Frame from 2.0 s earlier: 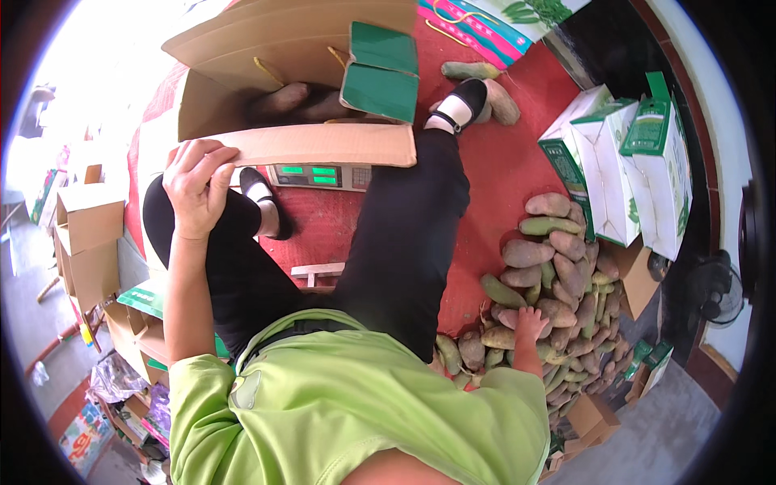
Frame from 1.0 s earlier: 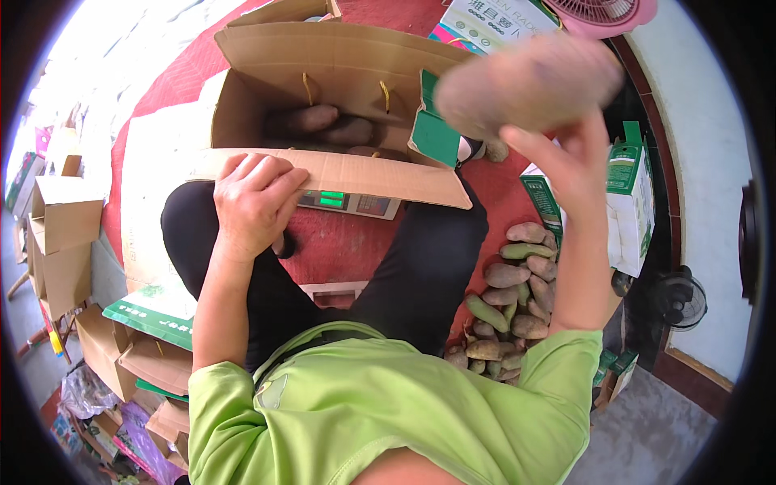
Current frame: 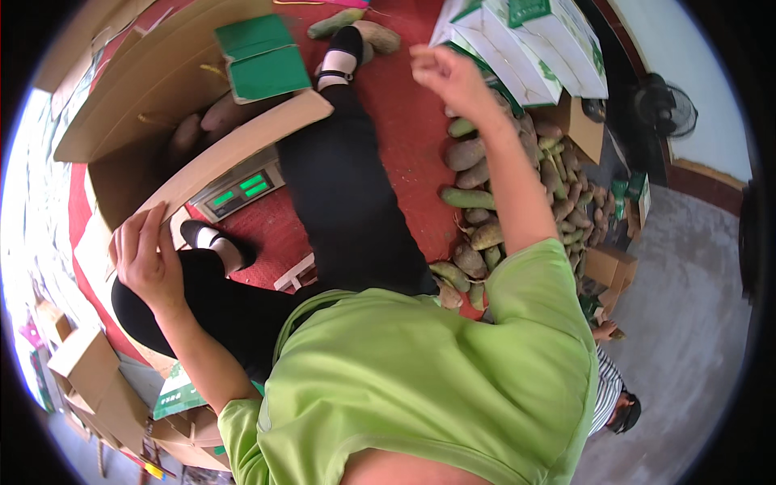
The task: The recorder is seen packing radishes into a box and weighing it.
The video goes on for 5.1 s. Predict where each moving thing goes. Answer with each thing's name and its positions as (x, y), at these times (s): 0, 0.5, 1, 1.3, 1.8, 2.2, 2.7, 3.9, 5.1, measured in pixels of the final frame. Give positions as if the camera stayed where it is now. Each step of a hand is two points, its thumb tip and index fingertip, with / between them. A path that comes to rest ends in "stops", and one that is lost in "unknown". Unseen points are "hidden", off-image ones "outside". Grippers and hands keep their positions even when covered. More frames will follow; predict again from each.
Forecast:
long green radish with root tail: hidden hidden hidden (520, 237) (465, 192) (419, 59) (164, 124) hidden (241, 122)
curved green radish: (468, 198) (468, 198) (468, 198) (468, 198) (468, 198) (468, 198) (468, 198) (453, 195) (446, 204)
right hand: (416, 78)/(412, 57) (470, 224)/(473, 223) (526, 226)/(528, 235) (518, 224)/(517, 233) (471, 204)/(465, 201) (444, 112)/(443, 71) (190, 118)/(167, 84) (458, 180)/(458, 183) (429, 213)/(422, 220)

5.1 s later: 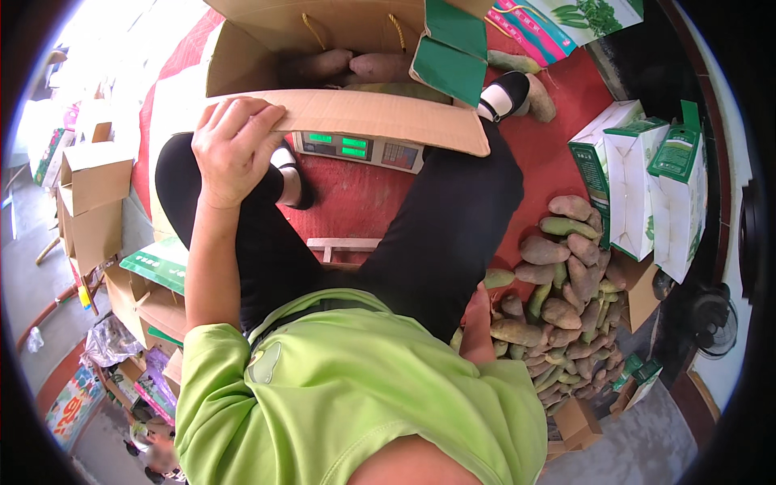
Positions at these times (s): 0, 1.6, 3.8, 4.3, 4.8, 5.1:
curved green radish: (493, 279) (319, 80) stops
brownish-green radish: (515, 331) (515, 331) (519, 328) (505, 301) (497, 236) (497, 236)
left hand: (277, 125)/(279, 108) (261, 124)/(249, 112) unknown
right hand: (474, 275)/(464, 277) (533, 61)/(537, 35) (512, 317)/(506, 324) (488, 294)/(490, 299) (483, 263)/(484, 260) (542, 192)/(546, 183)

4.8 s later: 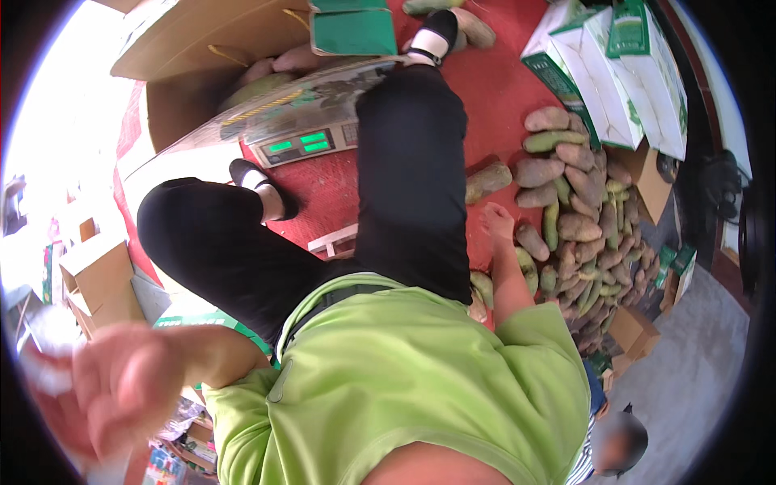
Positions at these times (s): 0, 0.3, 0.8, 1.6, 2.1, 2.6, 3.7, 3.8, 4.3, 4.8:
green and white cardboard radish box: (261, 79) (261, 79) (246, 77) (142, 155) (159, 272) (186, 293) hidden hidden hidden hidden
green and white cardboard radish box: (649, 75) (649, 75) (649, 75) (649, 75) (649, 75) (649, 75) (649, 75) (649, 75) (654, 75) (656, 90)
right hand: (485, 205)/(486, 203) (513, 115)/(514, 104) outside (113, 58)/(118, 45) (141, 228)/(142, 217) (159, 257)/(159, 248) (599, 70)/(595, 73) (616, 81)/(611, 83) (643, 56)/(656, 65) (655, 116)/(659, 115)

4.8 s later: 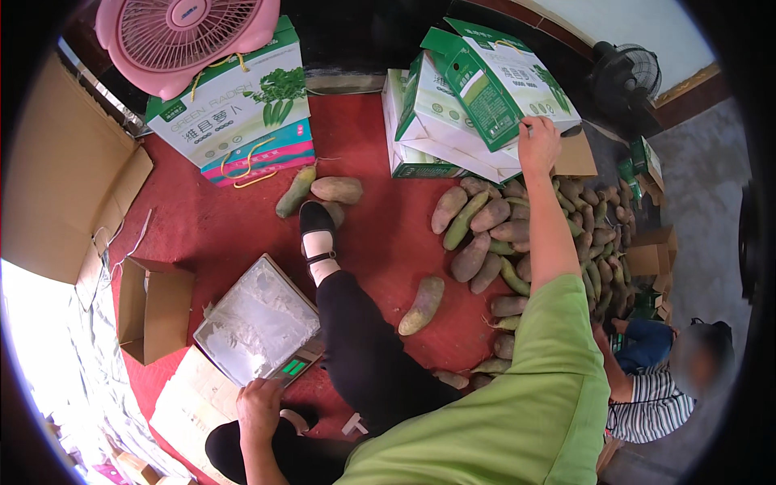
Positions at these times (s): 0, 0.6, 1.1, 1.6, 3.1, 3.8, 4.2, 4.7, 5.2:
green and white cardboard radish box: (507, 87) (512, 90) (510, 92) (508, 94) (201, 391) (200, 349) (217, 343) (219, 358) (219, 351)
left hand: (279, 392)/(279, 385) (282, 394)/(281, 385) (285, 393)/(284, 385) (286, 394)/(285, 387) outside (218, 422)/(217, 416) (227, 410)/(229, 402) (221, 421)/(205, 406) (216, 437)/(213, 426)
right hand: (522, 127)/(525, 121) (540, 113)/(523, 132) unknown

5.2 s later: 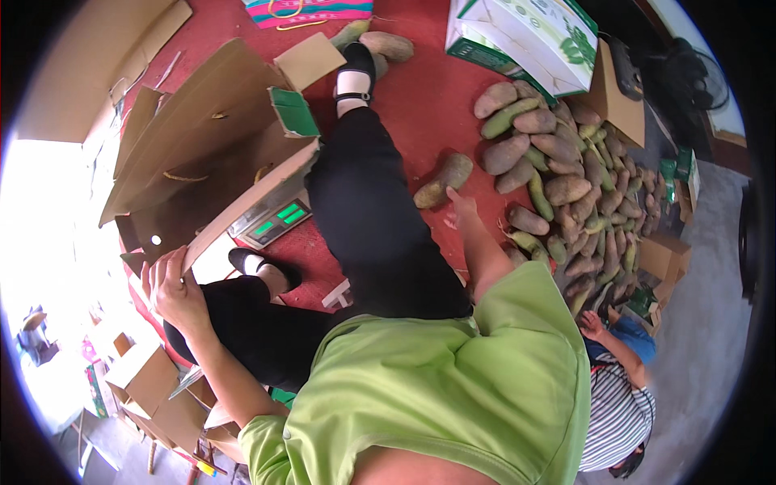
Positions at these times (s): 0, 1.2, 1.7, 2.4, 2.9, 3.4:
brownish-green radish: (444, 181) (435, 63) (191, 194) (225, 179) (249, 170) hidden
left hand: (181, 265)/(180, 248) (190, 250)/(191, 242) (196, 251)/(197, 248) (195, 256)/(195, 245) (189, 255)/(188, 242) (186, 259)/(181, 245)
right hand: (446, 188)/(461, 196) (452, 111)/(467, 47) (220, 163)/(198, 152) (213, 204)/(198, 194) (445, 76)/(441, 56) (502, 162)/(511, 166)

